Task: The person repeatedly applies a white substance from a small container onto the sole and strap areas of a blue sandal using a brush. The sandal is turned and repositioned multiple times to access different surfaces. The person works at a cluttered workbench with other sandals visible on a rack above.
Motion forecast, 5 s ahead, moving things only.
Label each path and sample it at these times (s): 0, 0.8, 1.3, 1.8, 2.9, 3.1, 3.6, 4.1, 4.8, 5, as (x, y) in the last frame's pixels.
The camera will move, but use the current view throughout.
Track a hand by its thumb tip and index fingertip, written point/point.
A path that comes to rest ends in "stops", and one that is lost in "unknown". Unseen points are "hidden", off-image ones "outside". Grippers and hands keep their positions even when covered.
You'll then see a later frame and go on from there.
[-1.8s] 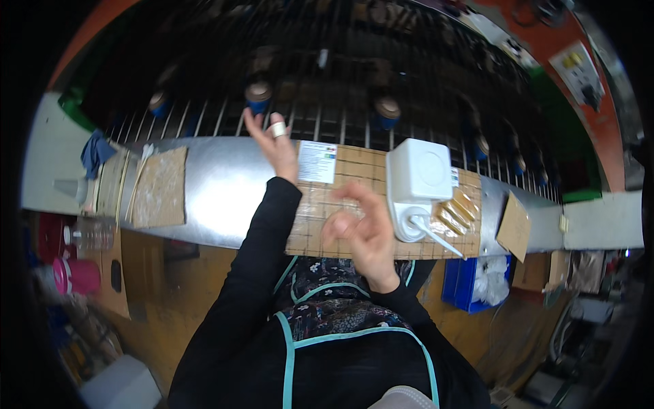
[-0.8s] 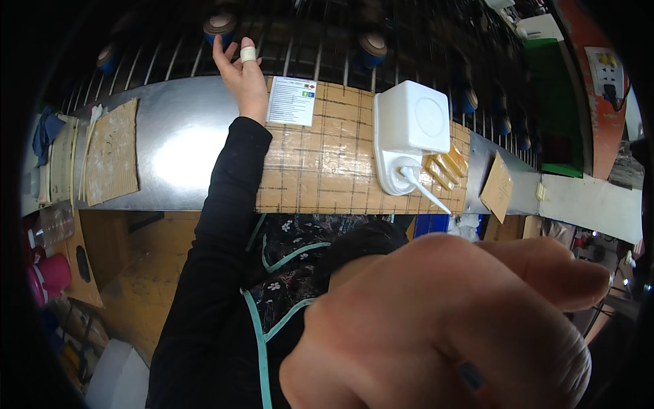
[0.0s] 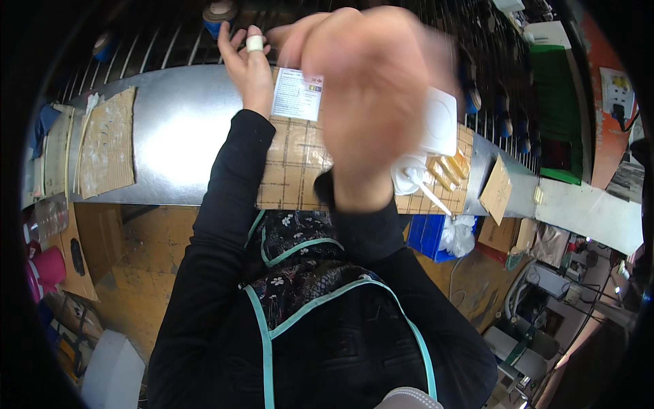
sandal with black straps on a blue last: (380, 36) (369, 30) (269, 154) (301, 218) (285, 186) (333, 192) (344, 169) (332, 168) (342, 175) (349, 179)
white glue brush: (429, 193) (429, 193) (421, 185) (428, 195) (412, 189) (407, 192) (402, 198) (422, 149) (436, 175) (465, 164)
left hand: (256, 30)/(228, 25) (291, 28)/(302, 29) (248, 186)/(269, 122) (228, 285)/(230, 99) (295, 180)/(258, 133) (331, 172)/(314, 141) (342, 160)/(343, 152) (324, 165)/(328, 170) (329, 165)/(339, 174) (335, 169)/(344, 178)
right hand: (349, 53)/(322, 23) (358, 24)/(391, 10) (417, 183)/(428, 176) (425, 201)/(429, 195) (414, 192)/(406, 194) (409, 193)/(404, 191) (392, 200)/(402, 187) (410, 159)/(421, 145) (428, 178)/(438, 166) (447, 167)/(462, 156)

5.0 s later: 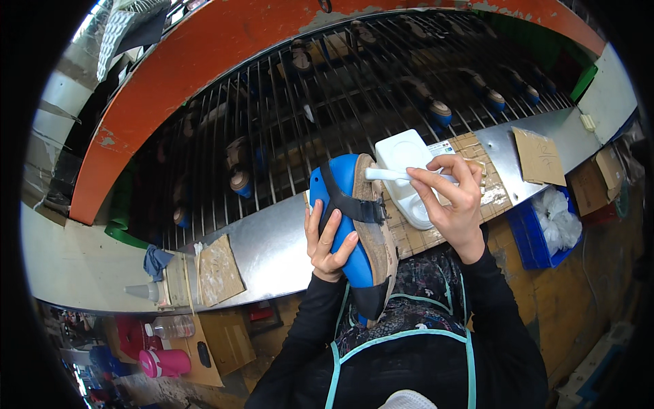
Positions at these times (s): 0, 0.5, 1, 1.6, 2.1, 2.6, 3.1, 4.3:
sandal with black straps on a blue last: (358, 233) (361, 233) (360, 233) (358, 230) (355, 233) (346, 227) (350, 230) (344, 223)
white glue brush: (401, 176) (405, 178) (398, 199) (394, 190) (391, 193) (407, 243) (389, 221) (391, 217)
left hand: (360, 233)/(356, 234) (364, 232)/(361, 234) (363, 230)/(359, 229) (359, 224)/(353, 223) (361, 224)/(340, 219) (353, 216)/(331, 218) (353, 225)/(344, 224) (347, 217)/(339, 213)
right hand: (415, 184)/(411, 170) (419, 186)/(414, 172) (418, 203)/(409, 190) (413, 194)/(405, 182) (408, 197)/(402, 183) (410, 245)/(404, 234) (405, 228)/(400, 215) (400, 222)/(394, 211)

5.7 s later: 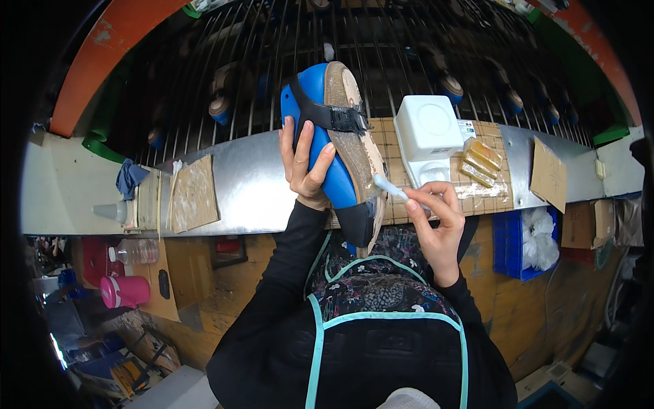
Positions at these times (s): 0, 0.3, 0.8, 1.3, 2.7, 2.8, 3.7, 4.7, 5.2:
sandal with black straps on a blue last: (342, 158) (343, 160) (344, 160) (344, 161) (345, 160) (345, 161) (346, 156) (374, 152) (384, 151)
white glue brush: (401, 193) (402, 188) (401, 198) (400, 212) (397, 203) (398, 216) (406, 201) (419, 177) (412, 155)
left hand: (348, 151)/(334, 146) (346, 153)/(335, 147) (349, 148)/(337, 142) (351, 147)/(331, 128) (353, 149)/(332, 125) (353, 149)/(331, 124) (335, 146)/(329, 121) (367, 148)/(356, 120) (385, 194)/(374, 151)
right hand: (408, 204)/(407, 191) (409, 198)/(409, 183) (410, 206)/(409, 190) (407, 217)/(409, 204) (407, 207)/(406, 194) (408, 209)/(407, 196) (414, 210)/(414, 197) (421, 185)/(421, 169) (414, 163)/(412, 146)

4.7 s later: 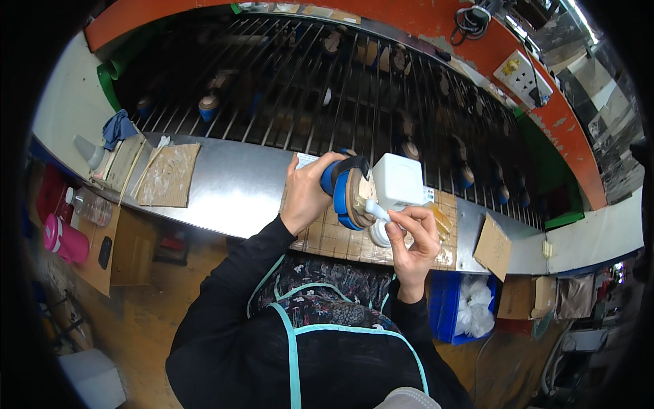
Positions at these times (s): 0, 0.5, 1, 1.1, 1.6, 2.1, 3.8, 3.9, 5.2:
sandal with black straps on a blue last: (349, 190) (355, 194) (358, 213) (359, 215) (359, 229) (334, 225) (339, 223) (339, 224) (341, 219)
white glue brush: (385, 216) (385, 196) (387, 207) (388, 208) (390, 220) (400, 238) (373, 206) (373, 203) (372, 228)
left hand: (343, 186)/(344, 159) (346, 230)/(346, 192) (349, 270)/(364, 234) (348, 273)/(365, 237) (345, 282)/(367, 247) (329, 275)/(347, 240) (333, 219)/(339, 209) (334, 220)/(338, 209) (332, 188)/(347, 195)
right hand: (385, 223)/(389, 209) (385, 203)/(388, 189) (386, 211)/(387, 199) (387, 213)/(388, 201) (392, 223)/(393, 211) (399, 241)/(401, 233) (379, 219)/(385, 209) (379, 216)/(385, 206) (378, 234)/(381, 227)

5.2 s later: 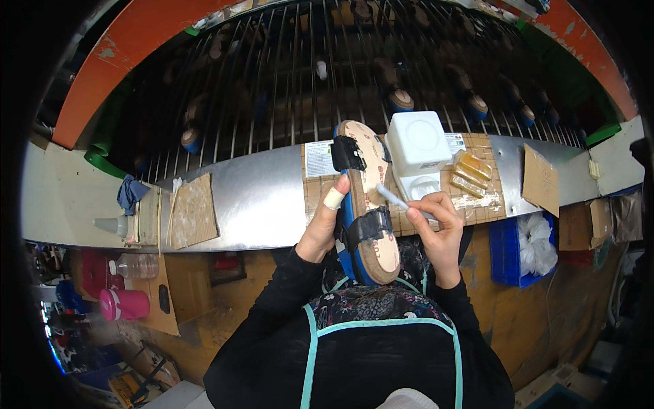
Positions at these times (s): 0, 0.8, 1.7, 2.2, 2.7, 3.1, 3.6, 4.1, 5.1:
sandal with black straps on a blue last: (365, 202) (362, 200) (360, 194) (362, 198) (342, 204) (337, 203) (338, 201) (346, 197) (355, 243)
white glue brush: (401, 203) (395, 192) (406, 233) (410, 209) (406, 234) (394, 222) (401, 228) (404, 222) (360, 219)
left hand: (343, 177)/(366, 173) (349, 184)/(361, 177) (352, 173)/(361, 169) (345, 173)/(364, 170) (331, 187)/(332, 173) (334, 193)/(328, 176) (326, 183)/(331, 170) (325, 167)/(345, 165) (338, 204)/(385, 227)
right hand: (408, 209)/(410, 200) (403, 202)/(408, 191) (415, 232)/(419, 220) (414, 216)/(415, 206) (413, 240)/(414, 231) (404, 228)/(406, 218) (406, 233)/(407, 221) (408, 226)/(408, 214) (372, 219)/(367, 205)

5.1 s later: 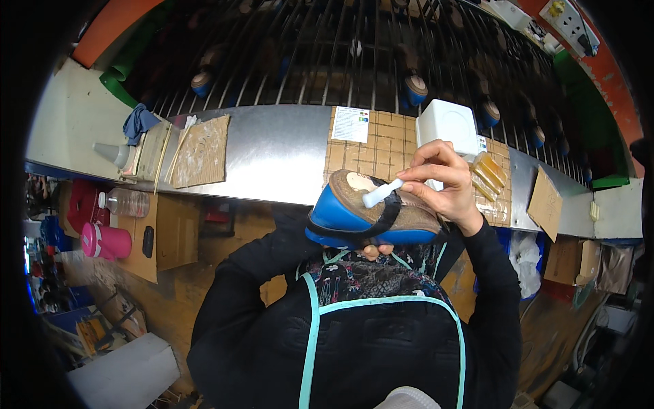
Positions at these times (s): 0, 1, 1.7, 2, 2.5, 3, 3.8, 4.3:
sandal with black straps on a blue last: (373, 213) (362, 149) (353, 166) (362, 169) (351, 158) (311, 135) (299, 68) (299, 68)
white glue brush: (390, 187) (399, 181) (456, 197) (438, 189) (383, 158) (376, 152) (441, 79) (418, 54)
left hand: (365, 170)/(406, 203) (324, 115)/(367, 114) (323, 128)/(363, 139) (340, 139)/(369, 144) (327, 129)/(361, 118) (293, 111)/(327, 106) (266, 88)/(291, 94) (313, 86)/(338, 81)
right hand: (401, 190)/(400, 175) (405, 194)/(410, 182) (459, 204)/(461, 202) (446, 194)/(446, 190) (400, 162)/(404, 153) (391, 161)/(394, 153) (452, 88)/(451, 98) (402, 69)/(423, 63)

